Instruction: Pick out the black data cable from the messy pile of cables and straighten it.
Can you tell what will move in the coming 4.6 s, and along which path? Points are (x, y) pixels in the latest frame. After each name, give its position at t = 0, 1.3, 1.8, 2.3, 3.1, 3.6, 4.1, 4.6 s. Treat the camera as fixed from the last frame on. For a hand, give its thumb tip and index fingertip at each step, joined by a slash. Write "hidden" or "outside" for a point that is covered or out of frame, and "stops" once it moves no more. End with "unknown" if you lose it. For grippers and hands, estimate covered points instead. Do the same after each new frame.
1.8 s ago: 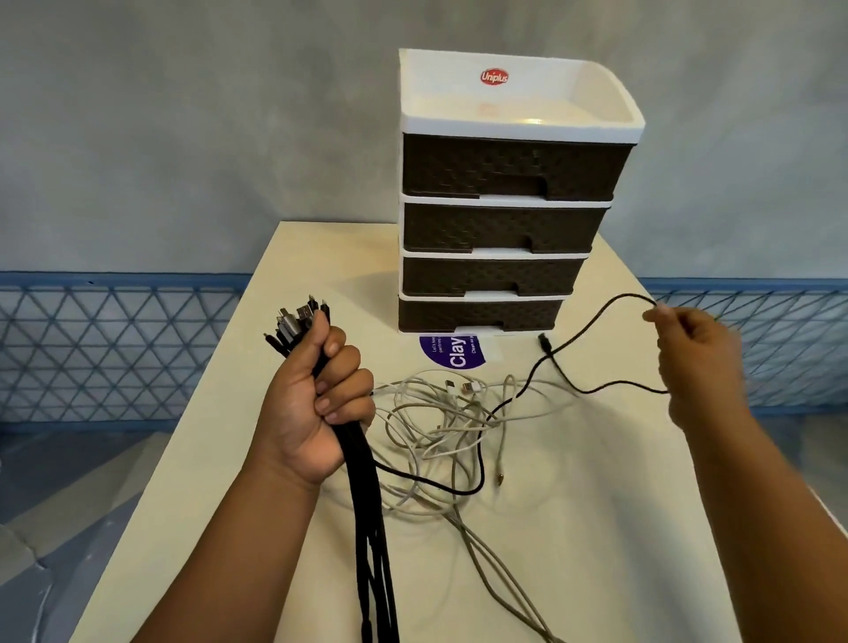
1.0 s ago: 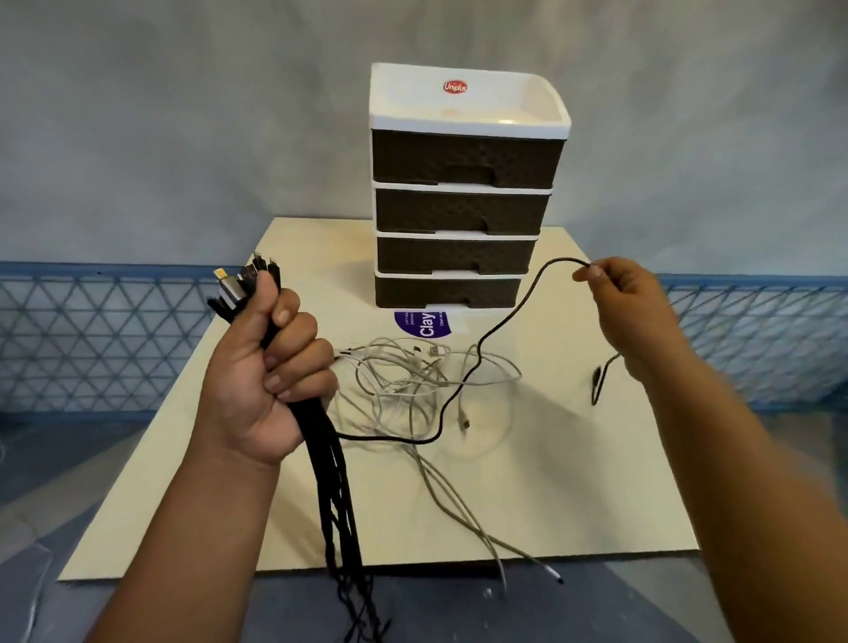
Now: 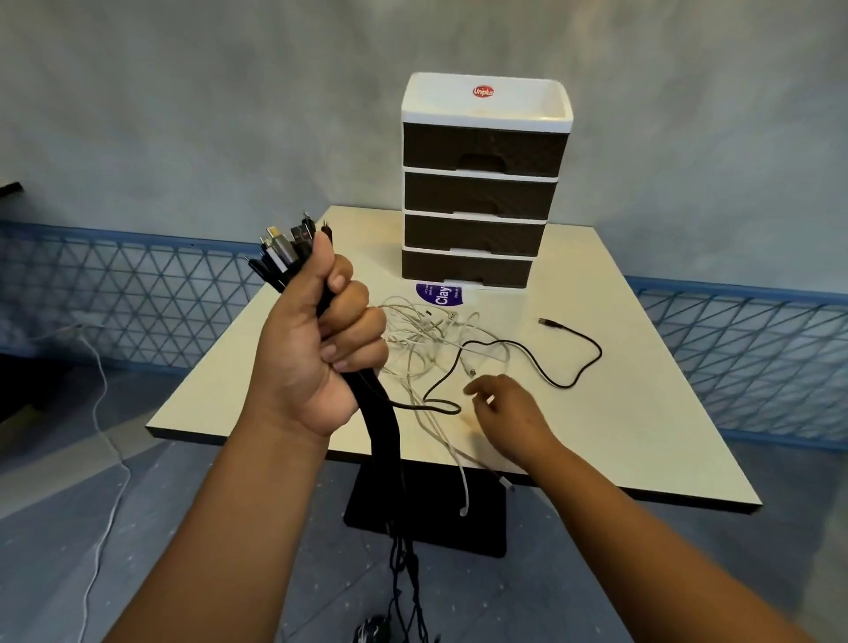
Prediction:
bundle of black cables: (383, 437) (400, 404) (395, 350) (396, 361) (369, 398) (345, 427) (352, 407) (359, 396)
tangle of white cables: (424, 339) (424, 339) (443, 318) (435, 299) (441, 327) (436, 325) (433, 317) (444, 321)
left hand: (322, 239)/(335, 289) (446, 311)/(444, 324) (401, 255)/(395, 270) (394, 260)/(388, 276) (361, 264)/(365, 281) (354, 296)/(365, 306) (369, 273)/(379, 285) (379, 269)/(388, 279)
right hand: (480, 397)/(464, 392) (479, 310)/(476, 312) (517, 325)/(522, 309) (475, 351)/(472, 345) (469, 361)/(470, 368) (463, 401)/(462, 403) (489, 335)/(488, 339) (516, 300)/(520, 312)

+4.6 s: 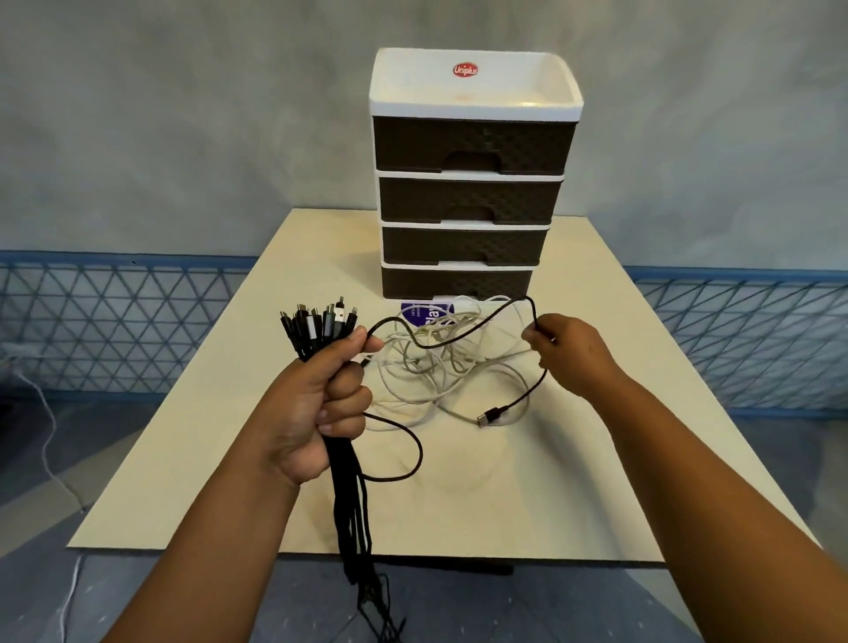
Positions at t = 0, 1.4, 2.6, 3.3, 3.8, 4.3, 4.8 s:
bundle of black cables: (348, 491) outside (355, 617) outside (261, 503) (299, 534) (303, 523)
left hand: (361, 334)/(375, 349) (202, 386)/(152, 518) (178, 383)/(182, 434) (210, 378)/(202, 453) (58, 323)/(16, 389) (113, 280)/(65, 349) (140, 294)/(78, 363)
right hand: (528, 331)/(533, 343) outside outside outside outside (308, 625)/(316, 609) outside/(280, 612)

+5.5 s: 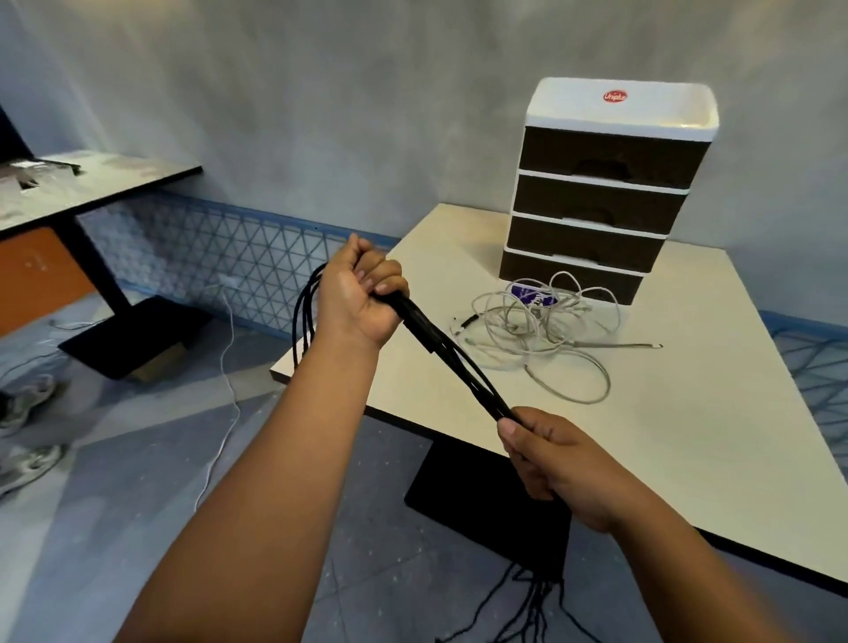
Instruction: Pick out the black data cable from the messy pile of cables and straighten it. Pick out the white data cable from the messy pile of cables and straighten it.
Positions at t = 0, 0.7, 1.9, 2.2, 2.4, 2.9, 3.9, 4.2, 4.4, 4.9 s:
bundle of black cables: (450, 355) (379, 305) (373, 319) (378, 318) (396, 334) (417, 340) (509, 378) (497, 378) (494, 375) (497, 367)
left hand: (367, 238)/(364, 253) (327, 257)/(327, 260) (267, 305)/(264, 361) (353, 310)/(363, 297) (397, 364)/(419, 352) (411, 354)/(407, 356) (412, 356)/(401, 358) (412, 356)/(403, 357) (412, 372)/(420, 341) (585, 427)/(594, 423)
right hand: (497, 421)/(522, 452) (414, 338)/(426, 354) (410, 357)/(421, 362) (410, 356)/(417, 365) (408, 354)/(412, 371) (412, 365)/(425, 365) (610, 421)/(616, 445) (599, 424)/(610, 445) stops

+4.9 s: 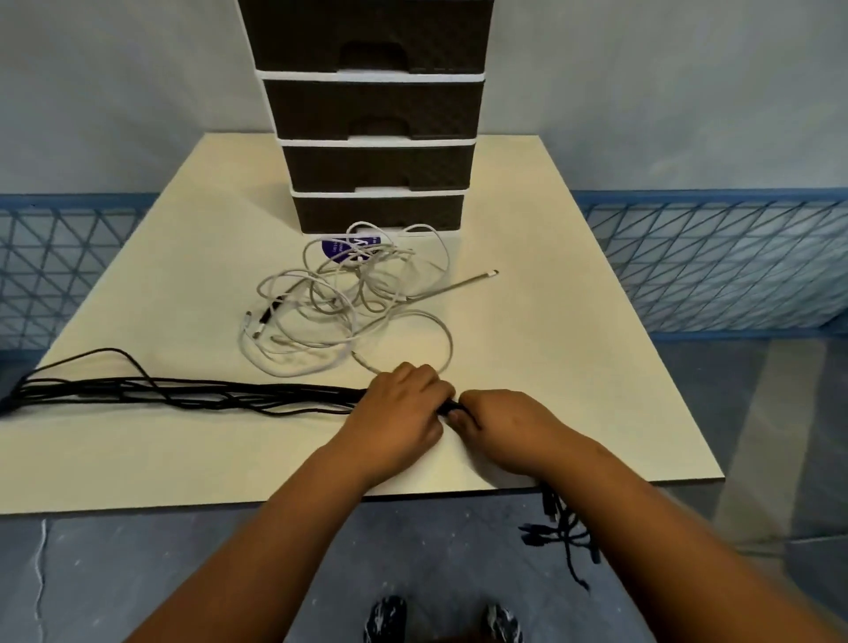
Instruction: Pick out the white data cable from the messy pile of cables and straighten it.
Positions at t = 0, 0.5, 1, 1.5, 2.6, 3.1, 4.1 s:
bundle of black cables: (298, 396) (286, 398) (316, 399) (316, 400) (359, 414) stops
tangle of white cables: (338, 298) (338, 298) (338, 298) (338, 298) (338, 298) (338, 298) (322, 253)
left hand: (433, 418)/(445, 400) (443, 420)/(431, 414) (444, 420)/(431, 415) (442, 418)/(430, 414) (459, 408)/(435, 377) (406, 379)/(387, 369) (210, 169)/(238, 202)
right hand: (447, 408)/(464, 421) (506, 442)/(506, 438) (608, 441)/(601, 442) (655, 373)/(652, 374) (594, 400)/(576, 373) (536, 386)/(521, 371) (403, 315)/(404, 313)

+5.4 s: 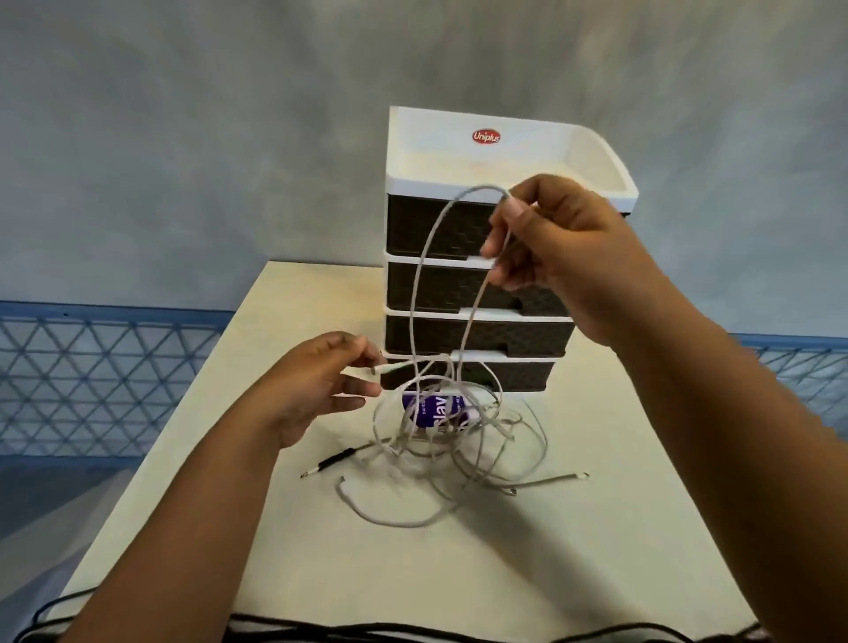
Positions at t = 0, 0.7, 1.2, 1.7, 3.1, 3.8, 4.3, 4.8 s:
tangle of white cables: (444, 431) (476, 420) (473, 398) (477, 351) (482, 420) (473, 411) (456, 407) (451, 411)
white data cable: (484, 192) (545, 58) (476, 216) (555, 133) (545, 53) (551, 261) (451, 413) (440, 425)
left hand: (364, 337)/(381, 355) (434, 376)/(424, 372) (442, 295)/(449, 297) (441, 198)/(447, 200) (471, 357)/(471, 348) (431, 315)/(450, 331) (396, 285)/(421, 285) (371, 274)/(394, 271)
right hand: (507, 207)/(497, 226) (567, 61)/(553, 92) (484, 268)/(499, 197) (550, 133)/(541, 174) (565, 29)/(530, 75) (517, 272)/(514, 284) (454, 351)/(449, 332) (442, 353)/(415, 333)

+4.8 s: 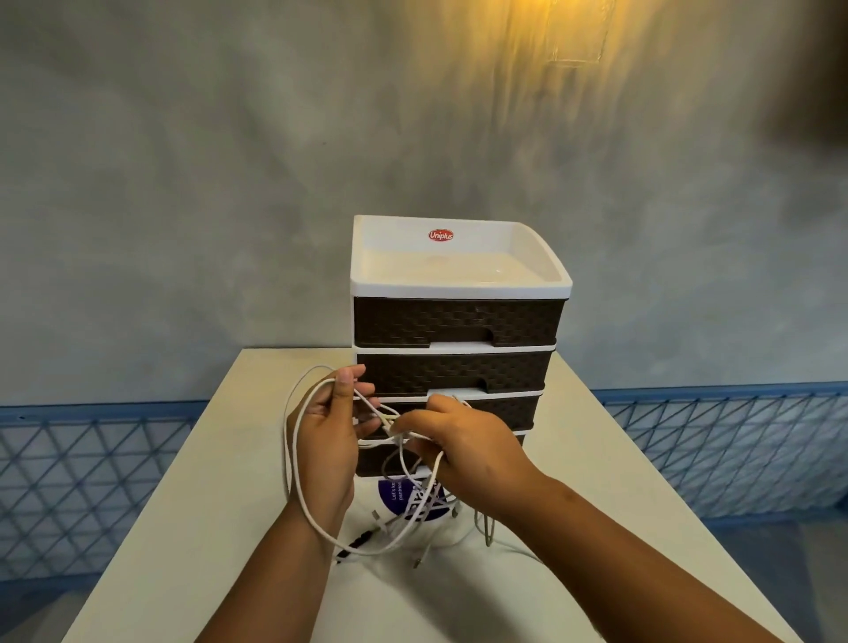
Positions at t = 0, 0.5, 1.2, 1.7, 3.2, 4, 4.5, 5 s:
tangle of white cables: (424, 497) (417, 516) (440, 507) (440, 507) (440, 507) (450, 505) (531, 565) (531, 565)
white data cable: (411, 517) (416, 479) (747, 331) hidden outside (406, 638) (457, 628) outside
off-white USB cable: hidden hidden hidden hidden (591, 633) (508, 515) (482, 439) (442, 552)
left hand: (339, 371)/(361, 365) (350, 325)/(380, 335) (483, 374)/(506, 381) unknown
right hand: (410, 441)/(382, 423) (412, 445)/(396, 442) (742, 213)/(707, 229) unknown

